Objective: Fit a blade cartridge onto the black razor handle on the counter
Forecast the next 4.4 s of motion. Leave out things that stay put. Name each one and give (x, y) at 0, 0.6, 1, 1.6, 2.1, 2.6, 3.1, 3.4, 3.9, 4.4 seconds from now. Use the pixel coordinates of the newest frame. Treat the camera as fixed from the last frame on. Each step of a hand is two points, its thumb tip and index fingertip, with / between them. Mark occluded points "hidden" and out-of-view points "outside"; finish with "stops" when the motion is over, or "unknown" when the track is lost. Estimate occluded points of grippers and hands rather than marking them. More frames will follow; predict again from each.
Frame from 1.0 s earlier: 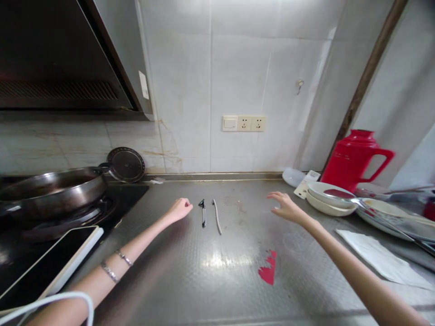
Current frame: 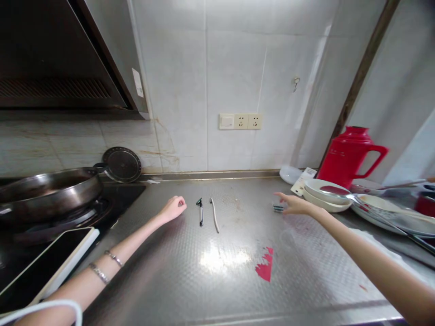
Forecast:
teal blade cartridge in clear cover: hidden (230, 208) (223, 209) (221, 208) stops
left hand: (185, 205)/(185, 207) (216, 209)/(215, 202) (204, 199)/(204, 201) (197, 206)/(197, 208) (204, 213)/(200, 216) (207, 214)/(203, 215) (199, 204)/(195, 207) (187, 202)/(181, 199) (187, 205)/(182, 199) (194, 199)/(188, 200)

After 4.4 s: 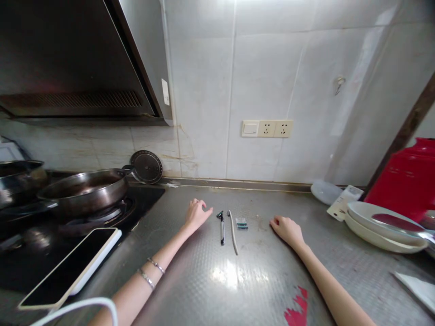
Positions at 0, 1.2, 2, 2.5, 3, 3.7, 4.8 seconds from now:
black and silver razor handle: (222, 230) (208, 205) (208, 210) (209, 214) (211, 211) (218, 206) (220, 207)
black blade cartridge: (220, 215) (213, 194) (214, 201) (216, 205) (219, 210) hidden hidden
left hand: (212, 210)/(206, 210) (213, 197)/(212, 202) (212, 200)/(212, 210) (214, 202)/(213, 214) (216, 199)/(214, 212) (225, 203)/(222, 203) (228, 204)/(223, 202)
right hand: (273, 221)/(277, 229) (274, 221)/(277, 229) (274, 221)/(277, 229) (274, 221)/(277, 230) (274, 221)/(277, 229) (271, 218)/(274, 226) (234, 233)/(237, 242)

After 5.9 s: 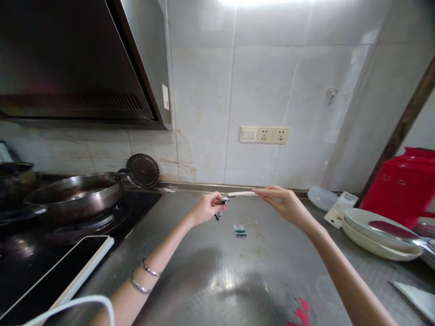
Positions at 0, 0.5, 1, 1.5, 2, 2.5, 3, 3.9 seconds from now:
white toothbrush: (250, 193) (249, 194) (245, 199) (252, 196) (252, 196) (248, 198) (249, 199) (270, 181)
right hand: (262, 196)/(253, 191) (256, 198)/(249, 193) (253, 201)/(246, 196) (258, 199)/(251, 194) (257, 201)/(251, 196) (256, 201)/(249, 196) (257, 202)/(250, 197) (270, 187)/(266, 177)

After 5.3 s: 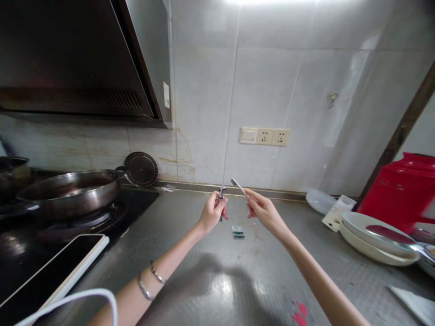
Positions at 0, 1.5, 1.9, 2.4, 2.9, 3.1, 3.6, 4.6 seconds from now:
white toothbrush: (245, 193) (238, 199) (247, 193) (241, 196) (243, 194) (242, 196) (239, 199) (251, 193)
left hand: (227, 199)/(224, 202) (228, 195)/(223, 201) (230, 197)/(225, 201) (231, 198)/(226, 202) (230, 197)/(226, 201) (230, 197)/(226, 201) (230, 197)/(226, 201) (228, 198)/(232, 205)

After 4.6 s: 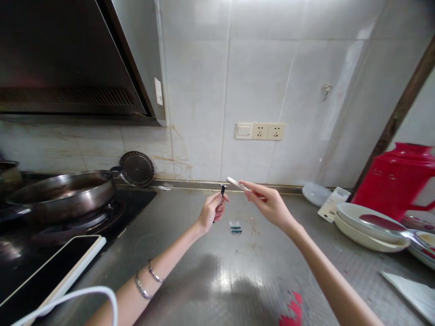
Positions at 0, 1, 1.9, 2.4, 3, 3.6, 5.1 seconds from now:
black and silver razor handle: (222, 194) (223, 197) (223, 201) (225, 205) (227, 205) (227, 198) (223, 203)
white toothbrush: (245, 188) (246, 192) (255, 189) (248, 193) (255, 189) (256, 182) (244, 205)
left hand: (223, 194)/(227, 201) (225, 195)/(227, 204) (224, 199)/(225, 208) (227, 202)/(228, 211) (228, 205)/(229, 214) (227, 197)/(227, 207) (230, 206)/(231, 209)
right hand: (248, 193)/(240, 183) (250, 196)/(239, 190) (254, 194)/(246, 189) (251, 195)/(243, 191) (255, 193)/(247, 188) (258, 187)/(251, 179) (249, 207)/(238, 201)

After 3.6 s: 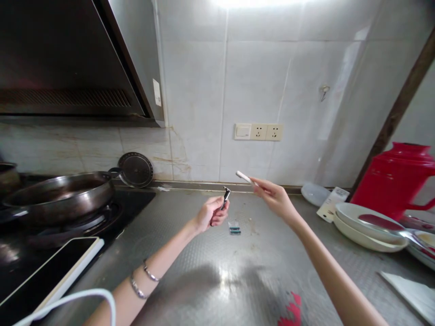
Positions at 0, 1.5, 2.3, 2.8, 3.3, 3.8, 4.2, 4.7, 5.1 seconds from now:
black and silver razor handle: (225, 199) (221, 204) (223, 203) (221, 203) (217, 203) (217, 205) (218, 199) (219, 205) (215, 203)
white toothbrush: (254, 183) (242, 206) (248, 203) (247, 195) (231, 215) (226, 223) (222, 227) (230, 220) (234, 216)
left hand: (226, 198)/(226, 208) (228, 207)/(229, 210) (227, 206)/(229, 209) (226, 203)/(226, 207) (223, 200)/(222, 202) (221, 201)/(222, 203) (222, 201)/(223, 203) (225, 202)/(223, 204) (223, 197)/(220, 199)
right hand: (256, 188)/(249, 180) (247, 208)/(236, 201) (251, 205)/(241, 200) (246, 199)/(238, 196) (225, 202)/(224, 211) (223, 207)/(221, 217) (222, 209)/(220, 219) (226, 208)/(224, 219) (231, 203)/(226, 209)

